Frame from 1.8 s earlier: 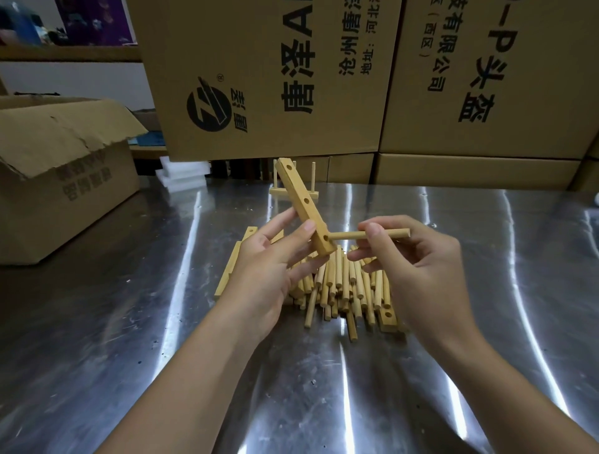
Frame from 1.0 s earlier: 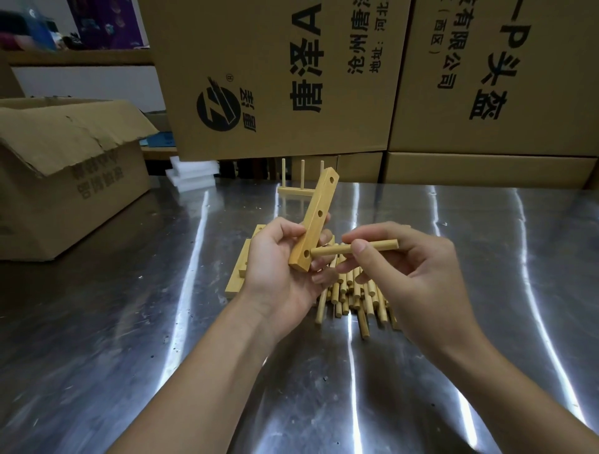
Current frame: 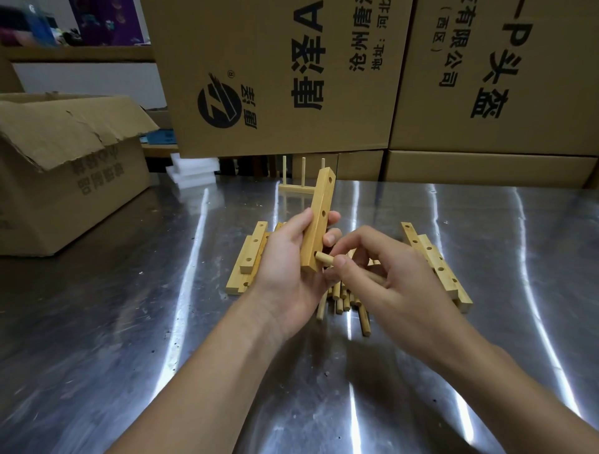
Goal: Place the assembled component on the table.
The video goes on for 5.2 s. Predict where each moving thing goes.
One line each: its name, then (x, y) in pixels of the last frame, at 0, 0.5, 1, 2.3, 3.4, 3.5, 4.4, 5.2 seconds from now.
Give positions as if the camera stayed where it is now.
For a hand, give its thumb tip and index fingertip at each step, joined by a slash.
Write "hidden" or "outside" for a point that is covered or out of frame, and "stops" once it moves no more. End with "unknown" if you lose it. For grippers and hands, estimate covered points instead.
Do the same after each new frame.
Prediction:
wooden bar with holes, honey-colored: (318, 220) (313, 222) (324, 223) (319, 207) (333, 291) (334, 288) (323, 281) (306, 278)
pale wooden dowel: (351, 269) (350, 271) (352, 276) (365, 251) (354, 240) (354, 236) (374, 232) (301, 204)
left hand: (312, 212)/(342, 222) (310, 211)/(330, 229) (314, 199)/(338, 234) (299, 194)/(343, 213) (335, 211)/(353, 266) (334, 210)/(354, 266) (328, 214)/(348, 269) (304, 224)/(327, 238)
right hand: (339, 259)/(336, 265) (328, 270)/(325, 265) (324, 273)/(328, 288) (348, 246)/(358, 246) (361, 237)/(357, 255) (361, 232)/(353, 250) (395, 214)/(381, 228) (345, 299)/(348, 264)

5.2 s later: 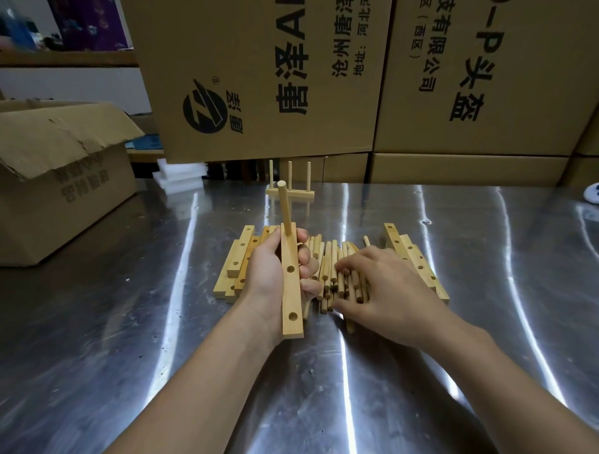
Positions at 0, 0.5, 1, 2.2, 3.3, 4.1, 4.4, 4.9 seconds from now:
wooden bar with holes, honey-colored: (291, 280) (294, 280) (297, 282) (296, 272) (283, 267) (282, 267) (280, 266) (272, 262)
pale wooden dowel: (285, 208) (291, 207) (293, 207) (346, 222) (285, 198) (287, 200) (283, 199) (271, 195)
pale wooden dowel: (354, 273) (347, 238) (327, 234) (338, 273) (300, 226) (301, 229) (298, 227) (290, 222)
pale wooden dowel: hidden hidden hidden hidden hidden (355, 278) (357, 237) (313, 263)
left hand: (288, 227)/(310, 241) (290, 225)/(309, 240) (285, 211)/(304, 240) (302, 211)/(322, 242) (263, 221)/(287, 233) (266, 220)/(287, 233) (264, 220)/(283, 232) (253, 218)/(272, 230)
right hand: (329, 298)/(332, 265) (370, 224)/(363, 230) (363, 227)/(348, 225) (320, 267)/(313, 281) (366, 259)/(357, 263) (340, 275)/(350, 261) (375, 225)/(369, 231) (344, 244)/(336, 249)

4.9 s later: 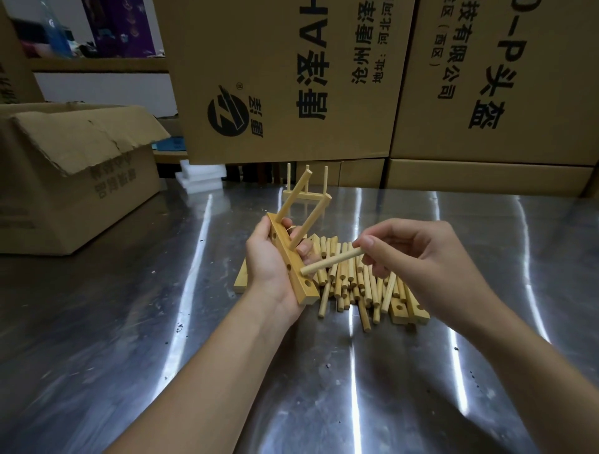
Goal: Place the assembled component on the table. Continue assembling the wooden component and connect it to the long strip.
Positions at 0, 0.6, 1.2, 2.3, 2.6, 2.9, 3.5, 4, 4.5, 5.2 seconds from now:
wooden bar with holes, honey-colored: (292, 259) (295, 254) (296, 254) (351, 200) hidden hidden hidden hidden hidden hidden
pale wooden dowel: (294, 195) (311, 193) (315, 195) (324, 156) hidden hidden hidden hidden hidden hidden
pale wooden dowel: (311, 221) (327, 229) (331, 234) (360, 165) hidden hidden hidden hidden hidden hidden
pale wooden dowel: (333, 260) (338, 280) (345, 282) (400, 173) hidden hidden hidden hidden hidden hidden
left hand: (275, 216)/(294, 228) (274, 201)/(300, 218) (274, 200)/(302, 218) (328, 216)/(330, 215) unknown
right hand: (364, 243)/(356, 247) (352, 257)/(341, 278) (321, 289)/(330, 298) (390, 180)/(388, 202) unknown

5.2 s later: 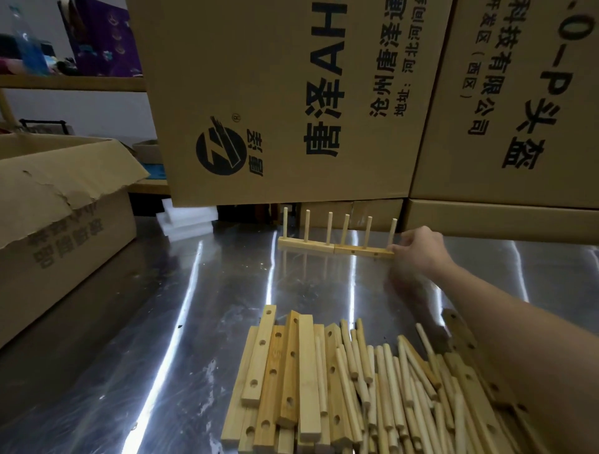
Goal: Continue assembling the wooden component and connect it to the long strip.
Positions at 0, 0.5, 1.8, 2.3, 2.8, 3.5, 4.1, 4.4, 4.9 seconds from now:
darker wooden dowel: hidden hidden (445, 394) (456, 389) (495, 395) (517, 378) (594, 376) (568, 421) (560, 385)
wooden bar with holes, pale: (308, 376) (308, 376) (308, 376) (308, 376) (308, 376) (308, 376) (308, 376) (312, 388) (306, 372)

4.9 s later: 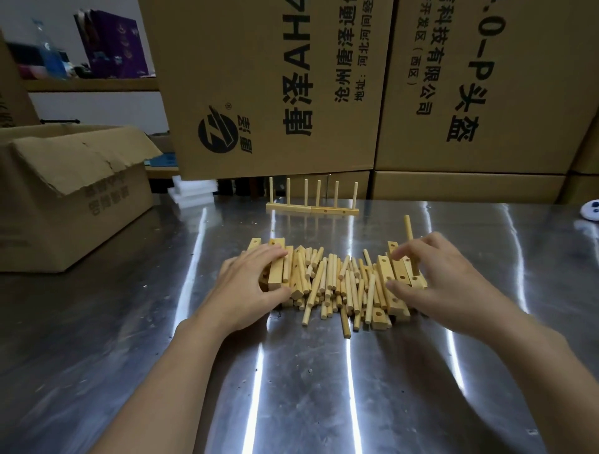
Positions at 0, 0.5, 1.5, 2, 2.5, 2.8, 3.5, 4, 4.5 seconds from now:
darker wooden dowel: (411, 242) (404, 238) (373, 249) (390, 240) (383, 257) (381, 245) (376, 262) (380, 257) (385, 239)
wooden bar with holes, pale: (276, 264) (277, 260) (325, 279) (334, 291) (333, 282) (323, 279) (332, 278) (335, 267) (330, 269)
left hand: (290, 288)/(288, 247) (277, 276)/(287, 243) (323, 231)/(344, 258) (342, 241)/(361, 266) (340, 240)/(361, 235) (328, 239)/(339, 213) (337, 242)/(346, 216) (357, 290)/(359, 214) (346, 283)/(357, 220)
right hand: (385, 282)/(389, 257) (383, 265)/(379, 249) (373, 237)/(381, 223) (387, 231)/(406, 234) (362, 254)/(356, 251) (378, 240)/(367, 234) (350, 261)/(359, 260) (360, 251)/(361, 276) (383, 236)/(362, 243)

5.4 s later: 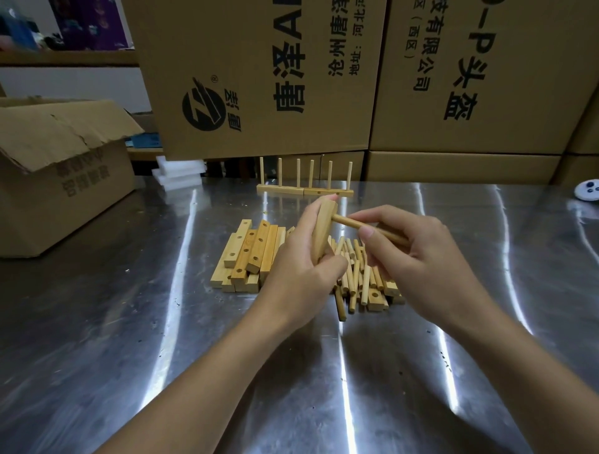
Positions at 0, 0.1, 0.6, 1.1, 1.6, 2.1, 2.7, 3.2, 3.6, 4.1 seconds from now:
darker wooden dowel: (371, 230) (371, 232) (371, 236) (359, 237) (367, 240) (368, 246) (362, 238) (383, 240) (394, 260) (393, 272)
wooden bar with holes, pale: (320, 243) (321, 244) (325, 244) (332, 246) (337, 247) (343, 252) (334, 250) (328, 273) (334, 282) (346, 263)
left hand: (342, 254)/(343, 197) (341, 257)/(344, 198) (343, 264)/(352, 203) (353, 273)/(352, 195) (348, 284)/(362, 201) (365, 298)/(370, 218) (352, 274)/(360, 206) (330, 225)/(346, 257) (341, 239)/(359, 264) (349, 235)/(351, 273)
right hand: (364, 227)/(347, 224) (366, 227)/(349, 229) (359, 230)/(348, 244) (357, 230)/(353, 260) (364, 233)/(363, 260) (361, 238)/(361, 267) (357, 231)/(350, 243) (408, 200)/(386, 209) (434, 185)/(372, 208) (456, 179)/(364, 217)

